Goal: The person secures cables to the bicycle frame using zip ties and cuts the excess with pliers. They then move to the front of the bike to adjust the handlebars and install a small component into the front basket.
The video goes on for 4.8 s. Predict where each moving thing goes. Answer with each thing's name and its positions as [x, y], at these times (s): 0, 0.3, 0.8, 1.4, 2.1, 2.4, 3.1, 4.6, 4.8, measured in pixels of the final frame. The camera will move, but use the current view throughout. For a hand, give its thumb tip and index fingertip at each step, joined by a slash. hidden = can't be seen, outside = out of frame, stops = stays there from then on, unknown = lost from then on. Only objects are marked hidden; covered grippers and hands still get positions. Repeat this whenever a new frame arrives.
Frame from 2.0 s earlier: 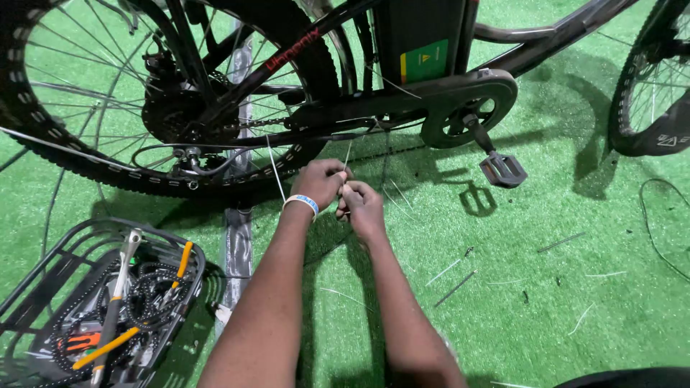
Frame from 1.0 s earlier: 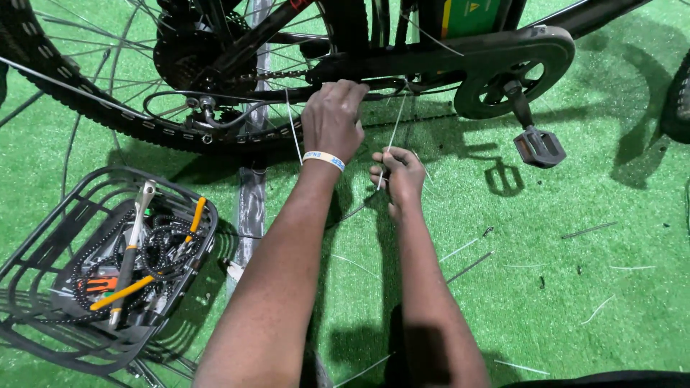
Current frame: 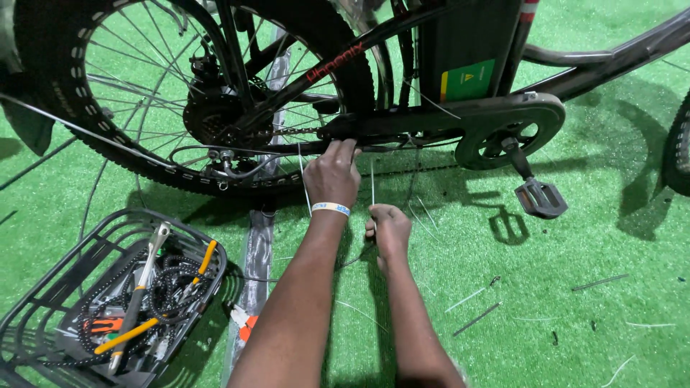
white zip tie: [373, 197] [381, 193] [371, 193] [347, 178] [338, 165] [344, 168] [333, 174] [345, 153] [331, 158]
left hand: [355, 154]/[352, 144] [353, 154]/[351, 146] [341, 165]/[345, 147] [340, 167]/[338, 169] [335, 164]/[335, 159] [336, 160]/[317, 159] [332, 162]/[330, 158] [333, 173]/[329, 169] [327, 174]/[328, 166]
right hand: [373, 210]/[372, 209] [381, 202]/[380, 199] [374, 203]/[371, 204] [354, 210]/[349, 209] [357, 187]/[364, 182] [357, 148]/[361, 144] [337, 151]/[337, 157] [353, 165]/[360, 164] [336, 179]/[338, 174]

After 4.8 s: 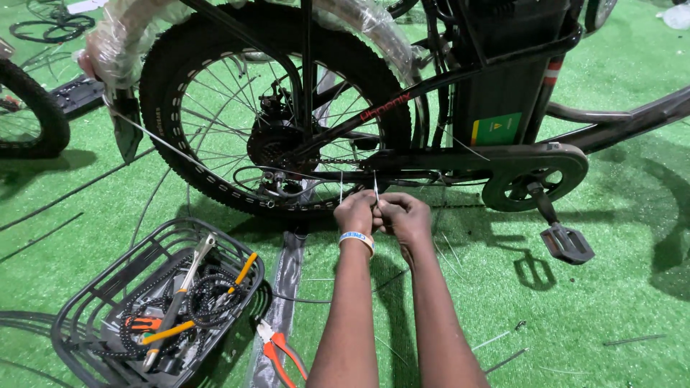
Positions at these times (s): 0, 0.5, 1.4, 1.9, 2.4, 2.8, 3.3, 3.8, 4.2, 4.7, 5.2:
white zip tie: [376, 184] [390, 182] [390, 179] [390, 179] [390, 180] [395, 180] [401, 184] [394, 184] stops
left hand: [370, 198]/[371, 192] [384, 197]/[379, 191] [380, 199]/[378, 192] [382, 199]/[378, 192] [385, 198]/[381, 193] [386, 195]/[384, 191] [390, 203]/[389, 201] [385, 208]/[387, 206] [385, 207]/[386, 206] [381, 208]/[383, 210] [379, 209]/[380, 208]
right hand: [381, 203]/[383, 199] [392, 202]/[389, 198] [392, 190]/[392, 185] [392, 190]/[390, 185] [393, 191]/[391, 186] [396, 194]/[395, 188] [398, 198]/[400, 192] [392, 198]/[395, 191] [389, 190]/[389, 190] [387, 194]/[382, 192] [386, 202]/[384, 197]

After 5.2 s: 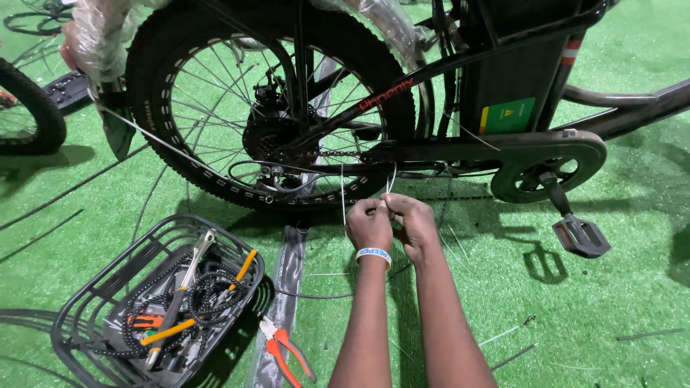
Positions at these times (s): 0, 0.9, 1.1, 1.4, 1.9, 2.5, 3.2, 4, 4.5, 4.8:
left hand: [381, 206]/[383, 205] [393, 203]/[393, 196] [390, 202]/[390, 195] [390, 198]/[392, 196] [390, 181]/[396, 179] [390, 189]/[392, 184] [390, 183]/[386, 180] [388, 183]/[386, 181] [387, 182]/[391, 179] [385, 177]/[383, 178]
right hand: [389, 199]/[386, 194] [392, 200]/[391, 206] [391, 201]/[391, 208] [395, 199]/[396, 208] [395, 212]/[395, 219] [395, 201]/[391, 198] [390, 215]/[379, 209] [390, 208]/[381, 200] [394, 213]/[385, 199] [394, 199]/[401, 185]

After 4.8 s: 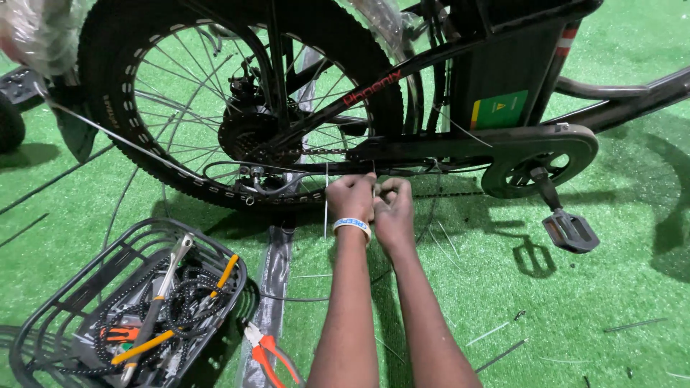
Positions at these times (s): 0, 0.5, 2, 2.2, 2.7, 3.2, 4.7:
white zip tie: [374, 181] [375, 175] [378, 182] [377, 181] [378, 176] [380, 201] [378, 182]
left hand: [369, 177]/[367, 178] [372, 181]/[370, 181] [378, 197]/[384, 196] [378, 197]/[385, 195] [385, 178]/[365, 178] [375, 181]/[370, 176] [391, 181]/[385, 188]
right hand: [379, 200]/[386, 185] [368, 194]/[379, 203] [431, 176]/[434, 180] [430, 173]/[433, 179] [436, 173]/[434, 177] [435, 177]/[432, 177] [397, 189]/[396, 198]

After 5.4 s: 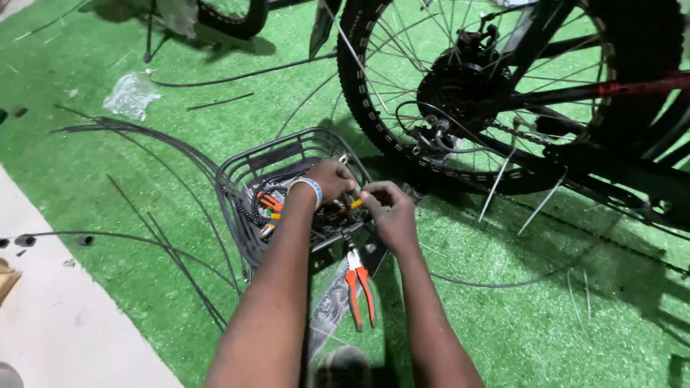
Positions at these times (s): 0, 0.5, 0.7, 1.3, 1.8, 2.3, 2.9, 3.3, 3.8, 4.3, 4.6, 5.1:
white zip tie: hidden hidden hidden [315, 182] [473, 209] [655, 272] [647, 248] [651, 239] [672, 226] [645, 219] [641, 213] [661, 207]
left hand: [353, 188]/[355, 187] [273, 189]/[274, 190] [273, 196]/[272, 196] [300, 176]/[303, 179] [463, 183]/[459, 183] [645, 254]/[638, 243] [601, 219]/[598, 214] [625, 212]/[618, 207] [599, 222]/[601, 218] [603, 225]/[599, 223] [607, 222]/[602, 222] [600, 199]/[591, 202]
right hand: [363, 199]/[365, 192] [352, 233]/[354, 235] [368, 211]/[369, 209] [356, 196]/[358, 186] [483, 232]/[479, 228] [648, 301]/[646, 297] [648, 268]/[636, 268] [657, 258]/[644, 256] outside outside [682, 211]/[689, 204] outside

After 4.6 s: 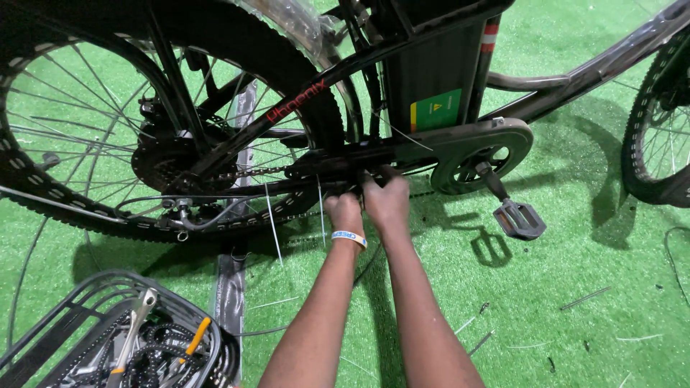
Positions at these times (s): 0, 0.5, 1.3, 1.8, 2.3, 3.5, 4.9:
left hand: [354, 199]/[355, 198] [335, 188]/[336, 191] [362, 189]/[360, 200] [366, 202]/[368, 196] [367, 199]/[368, 193] [369, 192]/[368, 190] [366, 191]/[363, 189]
right hand: [369, 179]/[373, 168] [369, 175]/[372, 162] [369, 198]/[373, 192] [379, 210]/[383, 205] [380, 208]/[383, 202] [385, 203]/[384, 200] [378, 204]/[380, 201]

